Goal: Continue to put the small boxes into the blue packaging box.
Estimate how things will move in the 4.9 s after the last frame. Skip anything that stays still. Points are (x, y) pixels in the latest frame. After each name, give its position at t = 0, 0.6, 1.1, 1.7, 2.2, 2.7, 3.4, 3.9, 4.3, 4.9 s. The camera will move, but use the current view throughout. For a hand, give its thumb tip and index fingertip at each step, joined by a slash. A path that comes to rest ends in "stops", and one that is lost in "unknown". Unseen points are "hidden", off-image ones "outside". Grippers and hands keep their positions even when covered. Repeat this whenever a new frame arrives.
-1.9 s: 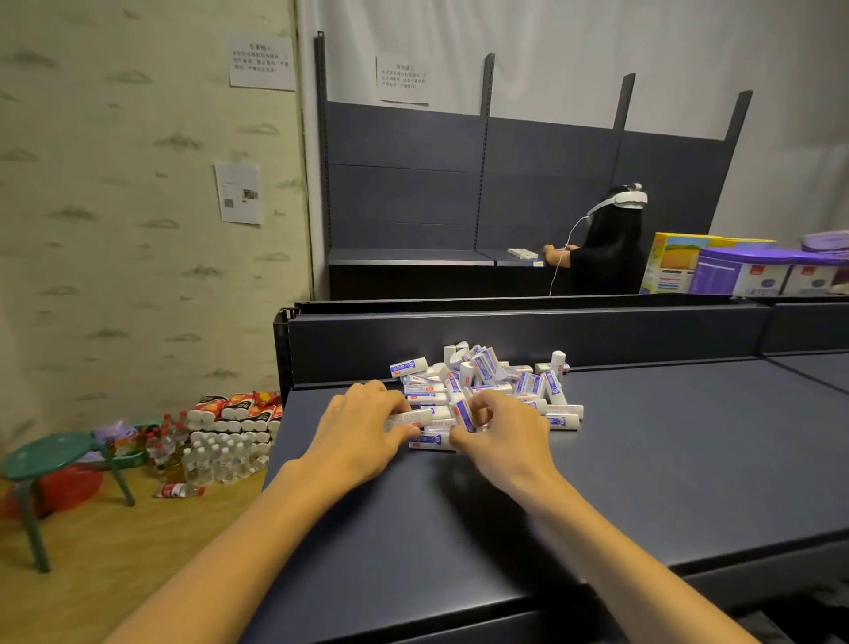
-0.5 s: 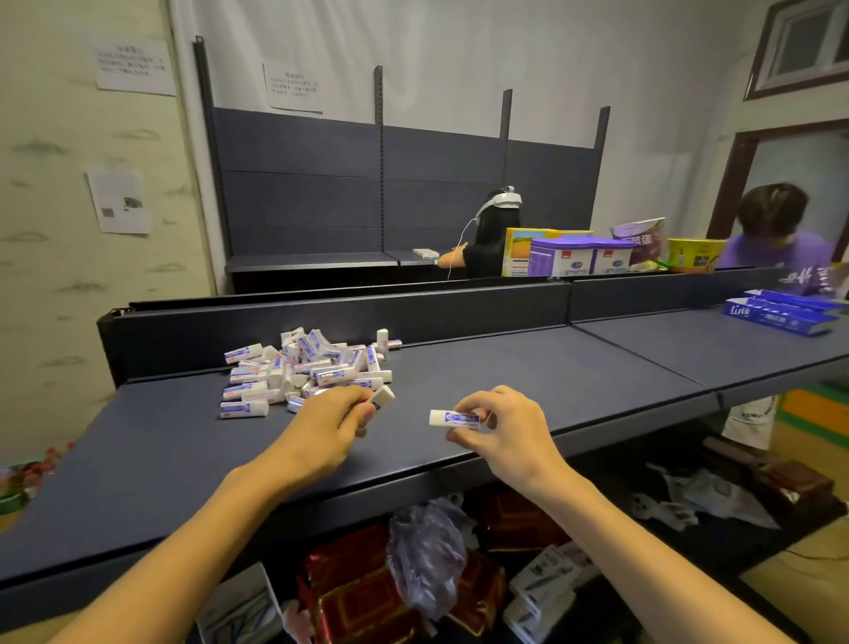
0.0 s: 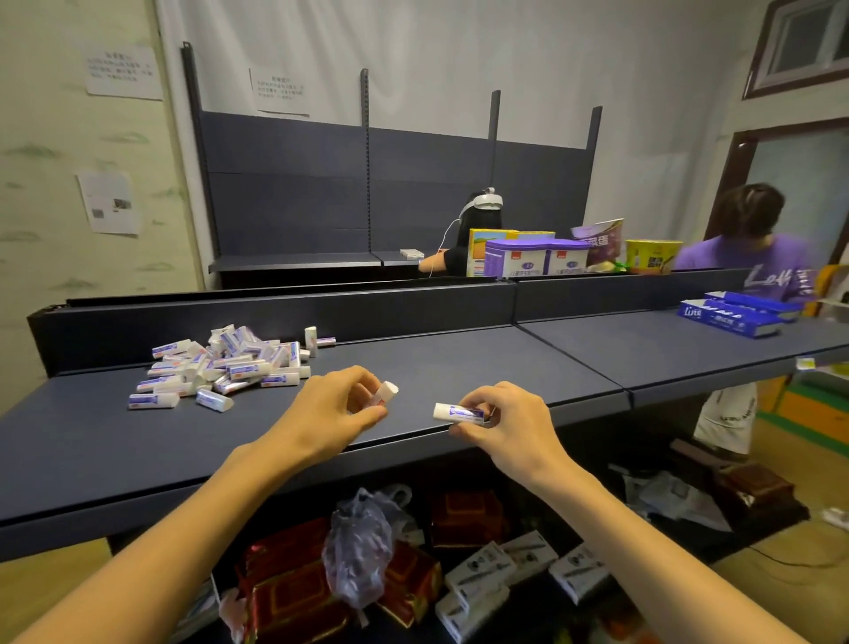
small white and blue box: (382, 394) (527, 346) (611, 329) (746, 330) (769, 308) (762, 294) (786, 291) (785, 295) (780, 295) (778, 294)
small white and blue box: (459, 413) (568, 364) (639, 349) (769, 339) (786, 311) (768, 299) (768, 300) (766, 304) (753, 315) (745, 319)
left hand: (388, 407)/(384, 393) (519, 375)/(517, 360) (586, 350)/(581, 340) (708, 345)/(700, 335) (742, 321)/(732, 314) (733, 307)/(722, 299) (740, 306)/(729, 300) (739, 310)/(728, 304) (734, 310)/(723, 305) (731, 310)/(721, 304)
right hand: (446, 423)/(455, 404) (557, 374)/(561, 362) (629, 360)/(634, 347) (762, 350)/(760, 340) (780, 319)/(780, 310) (762, 305)/(762, 298) (763, 305)/(756, 297) (761, 310)/(753, 302) (748, 314)/(738, 310) (740, 318)/(730, 314)

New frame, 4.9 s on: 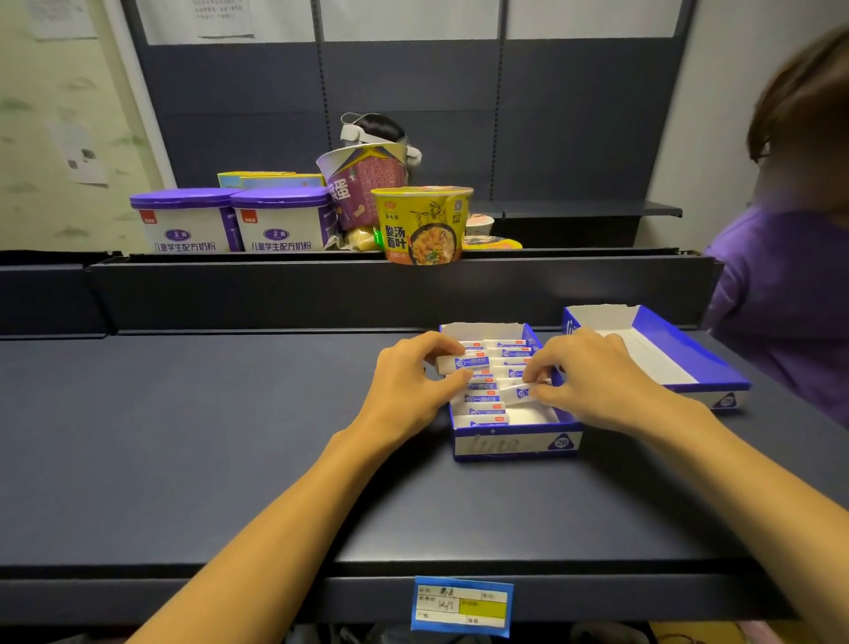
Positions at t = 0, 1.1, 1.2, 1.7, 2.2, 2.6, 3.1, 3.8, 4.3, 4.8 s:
small white and blue box: (463, 363) (517, 366) (524, 368) (557, 388) (554, 405) (552, 405) (526, 411) (482, 421) hidden hidden
left hand: (471, 369)/(461, 349) (512, 373)/(498, 353) (519, 376)/(504, 356) (551, 393)/(534, 370) (539, 399)/(528, 381) (536, 397)/(525, 379) (424, 352)/(416, 332) (38, 420)/(43, 381) outside outside
right hand: (519, 388)/(517, 371) (563, 367)/(566, 354) (562, 367)/(563, 355) (568, 369)/(568, 358) (572, 371)/(573, 361) (558, 370)/(565, 358) (463, 342)/(460, 323) (145, 393)/(157, 354) outside outside

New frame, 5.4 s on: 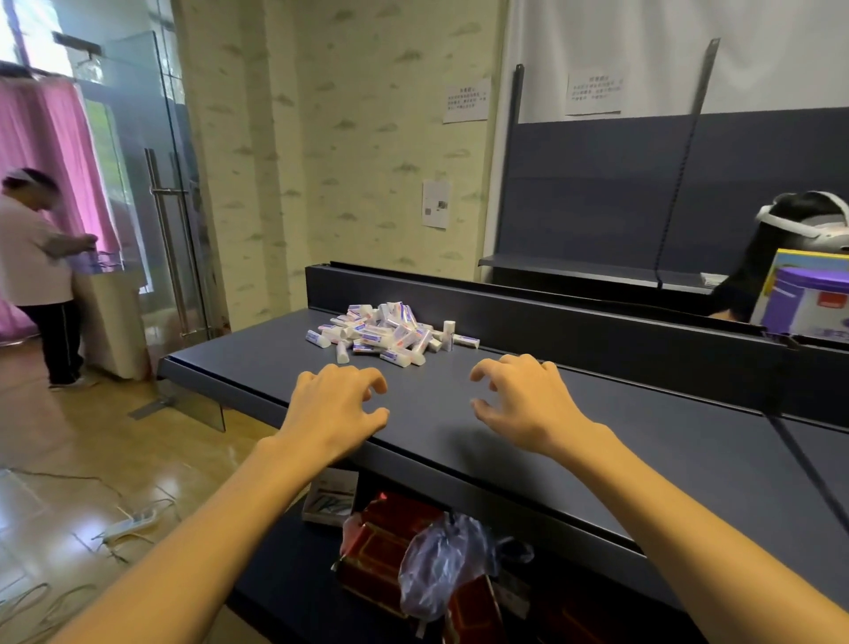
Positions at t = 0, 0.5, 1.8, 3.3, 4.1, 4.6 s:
small white and blue box: (318, 339) (318, 339) (317, 340) (316, 316) (435, 381) (608, 454)
small white and blue box: hidden hidden (370, 339) (360, 357) (554, 438) (812, 566)
left hand: (393, 399)/(388, 377) (289, 357)/(293, 347) (313, 337)/(322, 327) (319, 333)/(322, 316) (438, 398)/(433, 372) (628, 480)/(617, 450)
right hand: (470, 393)/(468, 366) (359, 357)/(368, 344) (369, 346)/(373, 341) (346, 355)/(369, 347) (543, 441)/(564, 439) (794, 561)/(842, 572)

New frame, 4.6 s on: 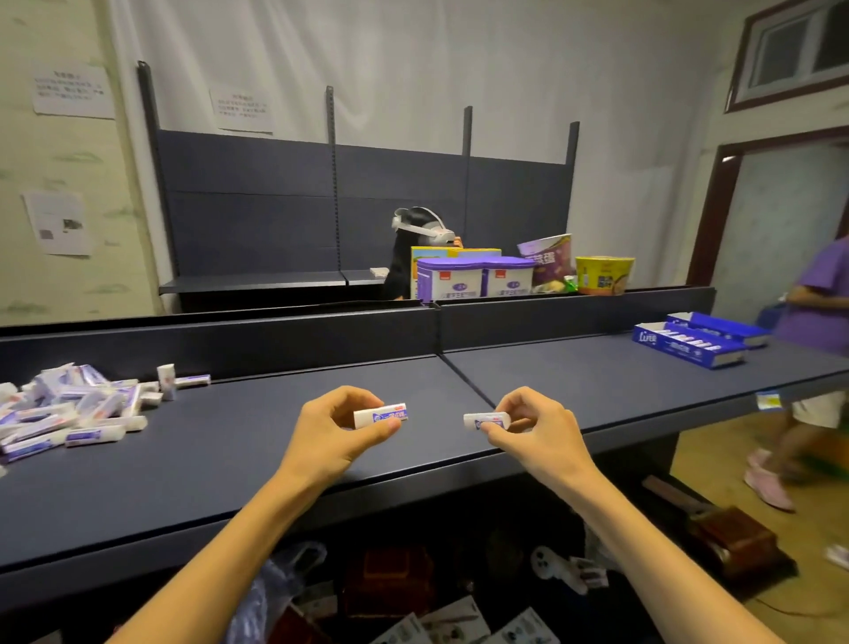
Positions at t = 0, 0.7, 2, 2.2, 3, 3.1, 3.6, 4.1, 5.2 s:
small white and blue box: (379, 416) (495, 368) (710, 349) (707, 339) stops
small white and blue box: (487, 421) (557, 375) (748, 350) (742, 337) (724, 337) (726, 338) (723, 346) stops
left hand: (397, 426)/(384, 410) (507, 376)/(500, 369) (718, 354)/(706, 349) (716, 344)/(703, 339) (706, 336)/(696, 329) (708, 336)/(695, 330) (712, 340)/(698, 333) stops
right hand: (481, 423)/(496, 417) (557, 383)/(559, 373) (746, 355)/(748, 345) (740, 340)/(743, 331) (723, 338)/(717, 331) (724, 339)/(720, 331) (724, 345)/(711, 339) (717, 351)/(705, 346) (719, 331)/(711, 328)

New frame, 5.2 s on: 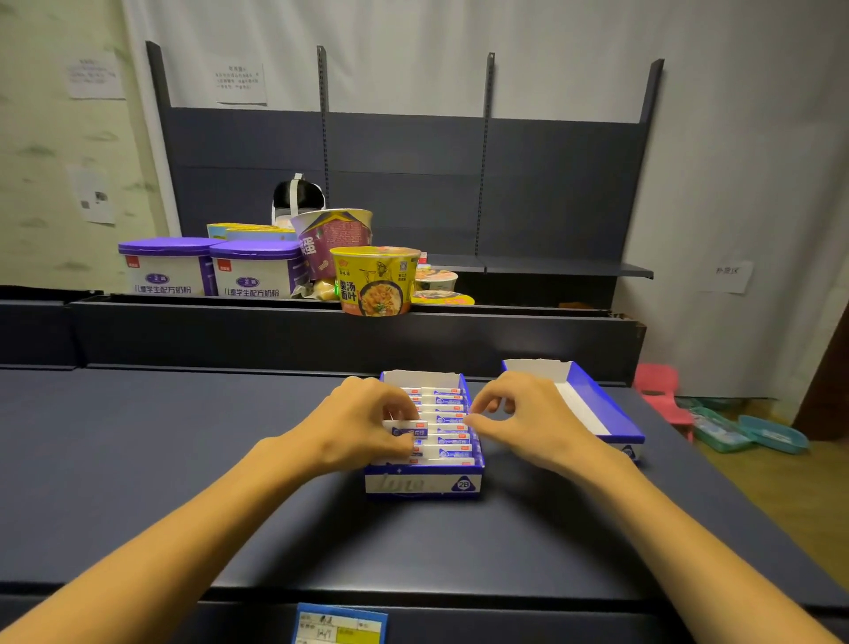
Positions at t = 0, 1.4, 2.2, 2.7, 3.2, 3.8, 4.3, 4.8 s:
small white and blue box: (405, 428) (459, 455) (460, 460) (453, 459) (453, 459) hidden hidden hidden
left hand: (422, 438)/(420, 410) (452, 452)/(463, 440) (451, 453)/(464, 445) (344, 406)/(338, 380) (33, 451)/(43, 406) outside outside outside
right hand: (460, 416)/(471, 405) (480, 390)/(484, 389) (477, 387)/(484, 379) (392, 380)/(392, 355) (126, 426)/(138, 379) outside outside outside

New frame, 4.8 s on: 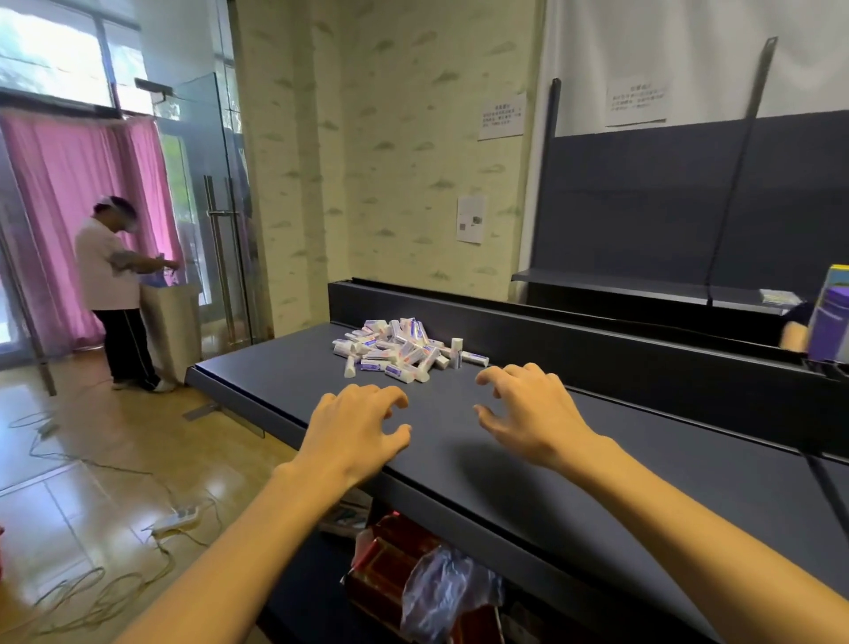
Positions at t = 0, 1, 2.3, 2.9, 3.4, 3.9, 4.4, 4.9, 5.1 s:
small white and blue box: (399, 373) (361, 374) (371, 378) (373, 375) (379, 384) (442, 413) (542, 517) (802, 600) outside
small white and blue box: (418, 374) (369, 359) (369, 363) (335, 364) (337, 384) (411, 440) (605, 618) outside outside
left hand: (415, 417)/(411, 391) (331, 360)/(345, 359) (341, 364)/(343, 364) (334, 361)/(347, 358) (338, 376)/(346, 373) (401, 415)/(419, 397) (523, 557)/(506, 518) outside/(823, 619) outside
right hand: (472, 400)/(473, 368) (387, 368)/(400, 358) (387, 370)/(397, 372) (361, 376)/(368, 357) (358, 397)/(380, 391) (440, 454)/(460, 450) (626, 617)/(655, 580) outside outside

